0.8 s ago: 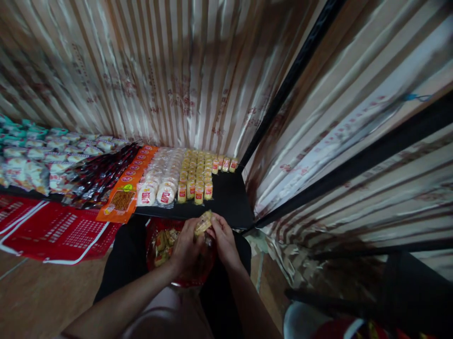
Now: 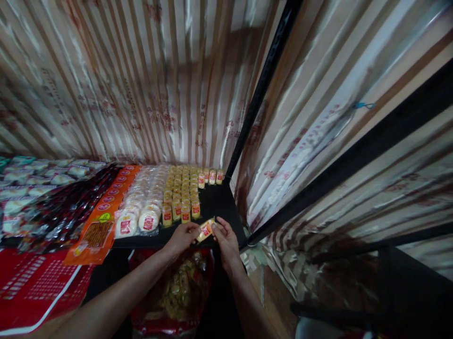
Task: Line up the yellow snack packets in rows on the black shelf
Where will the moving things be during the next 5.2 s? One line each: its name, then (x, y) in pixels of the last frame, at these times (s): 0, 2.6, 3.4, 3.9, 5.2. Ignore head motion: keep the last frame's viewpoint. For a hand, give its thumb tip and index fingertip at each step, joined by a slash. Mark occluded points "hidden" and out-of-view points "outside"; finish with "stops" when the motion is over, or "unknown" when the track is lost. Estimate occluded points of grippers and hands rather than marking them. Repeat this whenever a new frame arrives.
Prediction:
yellow snack packet with red label: (205, 231) hidden (208, 179) stops

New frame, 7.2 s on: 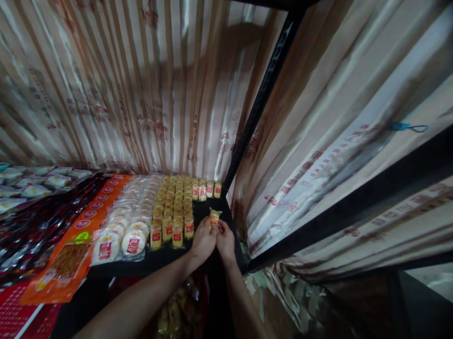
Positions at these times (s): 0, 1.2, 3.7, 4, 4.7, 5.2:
yellow snack packet with red label: (214, 220) (211, 190) (205, 195) stops
white round rice cracker packet: hidden hidden hidden (131, 314) (123, 283) (131, 250)
left hand: (213, 227)/(214, 219) (210, 199)/(209, 196) unknown
right hand: (215, 225)/(214, 221) (213, 197)/(212, 197) (145, 328)/(143, 322) (137, 319)/(138, 307) (123, 285)/(127, 276) (135, 250)/(138, 245)

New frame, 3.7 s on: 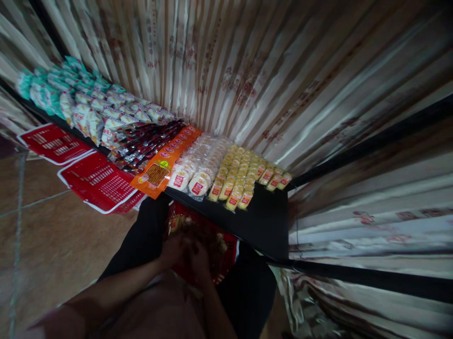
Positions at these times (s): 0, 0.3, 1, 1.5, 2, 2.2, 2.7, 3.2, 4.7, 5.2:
white round rice cracker packet: hidden (187, 232) (188, 210) (195, 192) (196, 189) stops
right hand: (190, 245)/(188, 241) (194, 238)/(194, 231) (195, 212)/(196, 208) (202, 193)/(203, 191) (202, 196)/(210, 189) (200, 199)/(202, 196) (198, 195)/(201, 194) (195, 193)/(202, 187) unknown

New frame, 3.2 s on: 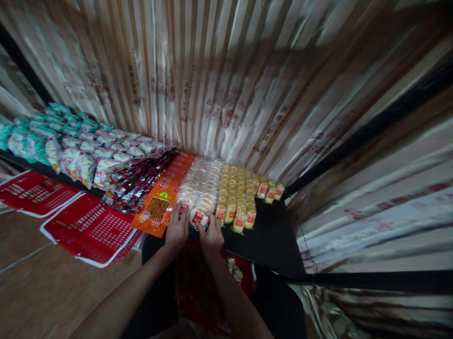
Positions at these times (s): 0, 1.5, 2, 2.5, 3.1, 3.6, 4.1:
left hand: (187, 218)/(188, 208) (190, 259)/(189, 257) (192, 252)/(185, 252) (208, 267)/(206, 264) (200, 297)/(205, 278) unknown

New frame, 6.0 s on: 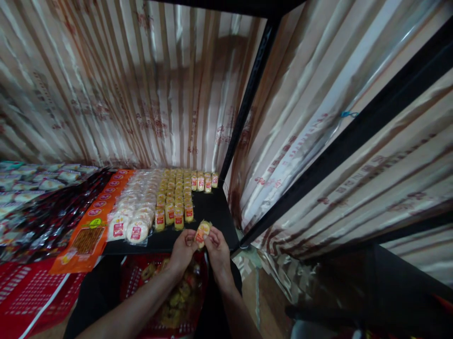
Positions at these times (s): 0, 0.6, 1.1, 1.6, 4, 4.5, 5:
yellow snack packet with red label: (202, 233) (218, 205) (219, 189) (217, 185) stops
left hand: (203, 242)/(198, 235) (216, 215)/(216, 209) (230, 194)/(230, 191) (215, 191)/(216, 189) unknown
right hand: (204, 236)/(208, 226) (219, 208)/(222, 203) (220, 193)/(223, 187) (220, 189)/(221, 187) (168, 274)/(163, 276) unknown

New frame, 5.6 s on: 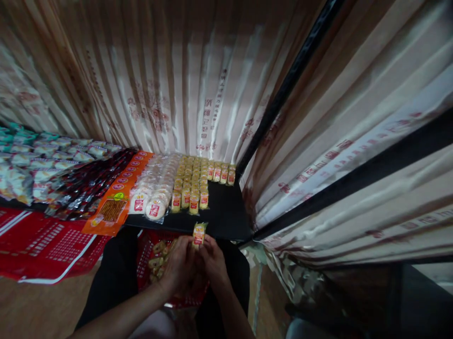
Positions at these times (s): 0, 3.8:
yellow snack packet with red label: (199, 235) (210, 178)

